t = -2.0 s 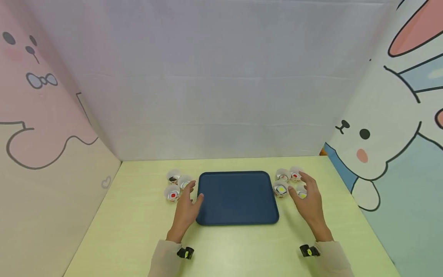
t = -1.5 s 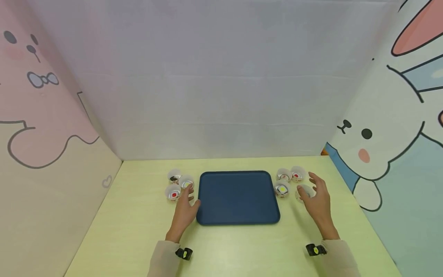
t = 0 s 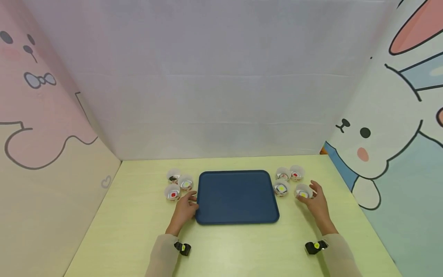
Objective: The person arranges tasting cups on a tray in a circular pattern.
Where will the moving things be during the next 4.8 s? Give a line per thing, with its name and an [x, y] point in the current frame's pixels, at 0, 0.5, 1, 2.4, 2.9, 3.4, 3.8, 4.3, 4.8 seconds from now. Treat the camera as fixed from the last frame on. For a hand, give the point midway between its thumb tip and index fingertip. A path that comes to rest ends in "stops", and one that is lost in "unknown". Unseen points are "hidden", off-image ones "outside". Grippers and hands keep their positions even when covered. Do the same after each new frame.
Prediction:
small white cup with yellow marker: [303, 193] [303, 193] [302, 194] [302, 189] [299, 182] [292, 177] [284, 173] [273, 171] [260, 171]
right hand: [305, 188] [302, 190] [301, 193] [299, 188] [295, 180] [287, 175] [281, 172] [270, 169] [258, 170]

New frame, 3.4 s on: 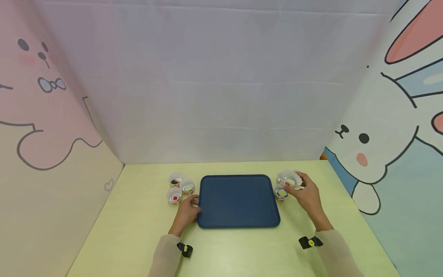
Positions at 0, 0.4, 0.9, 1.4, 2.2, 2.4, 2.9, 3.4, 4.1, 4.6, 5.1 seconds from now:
small white cup with yellow marker: [292, 181] [285, 177] [274, 175] [261, 175] [245, 172] [243, 173] [237, 177] stops
right hand: [288, 179] [282, 176] [271, 173] [259, 174] [242, 172] [240, 173] [235, 177] [234, 179] [234, 180] [235, 178] [239, 174]

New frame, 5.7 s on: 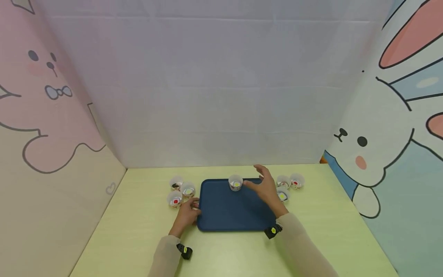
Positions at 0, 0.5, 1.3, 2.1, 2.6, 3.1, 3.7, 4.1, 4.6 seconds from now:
right hand: [249, 174] [263, 172] [282, 181] [285, 193] stops

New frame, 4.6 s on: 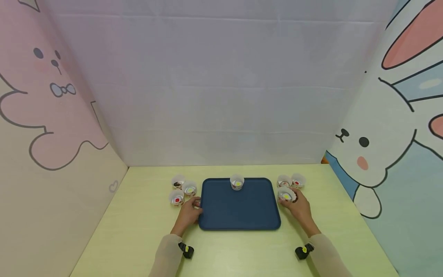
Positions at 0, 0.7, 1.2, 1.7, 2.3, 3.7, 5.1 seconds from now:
blue-patterned cup with yellow marker: [287, 195] [283, 190] [274, 188] [266, 187] [259, 187] [251, 189] [250, 188]
right hand: [284, 195] [280, 189] [272, 188] [264, 187] [257, 188] [248, 189] [249, 187]

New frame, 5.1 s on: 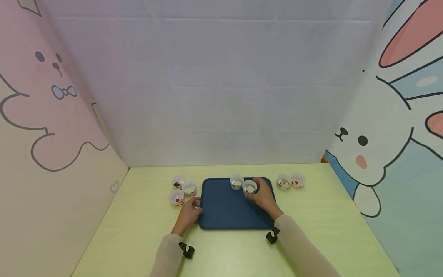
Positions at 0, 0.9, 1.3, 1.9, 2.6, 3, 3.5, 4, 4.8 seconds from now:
right hand: [249, 187] [256, 180] [264, 176] [286, 170] [300, 169] [302, 173] [299, 176] [298, 178] [296, 180]

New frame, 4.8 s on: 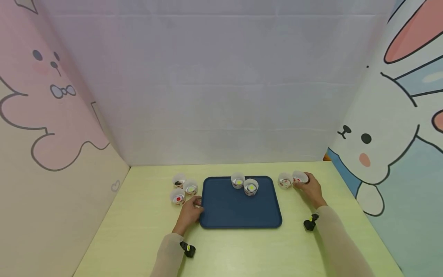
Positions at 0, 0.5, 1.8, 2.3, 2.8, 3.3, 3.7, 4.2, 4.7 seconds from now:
small white cup with red marker: [300, 178] [303, 178] [303, 168] [293, 172] [284, 179] [276, 186] [272, 189] [266, 194] [263, 197]
right hand: [298, 178] [301, 177] [301, 167] [291, 172] [281, 179] [274, 186] [270, 190] [265, 195] [261, 198]

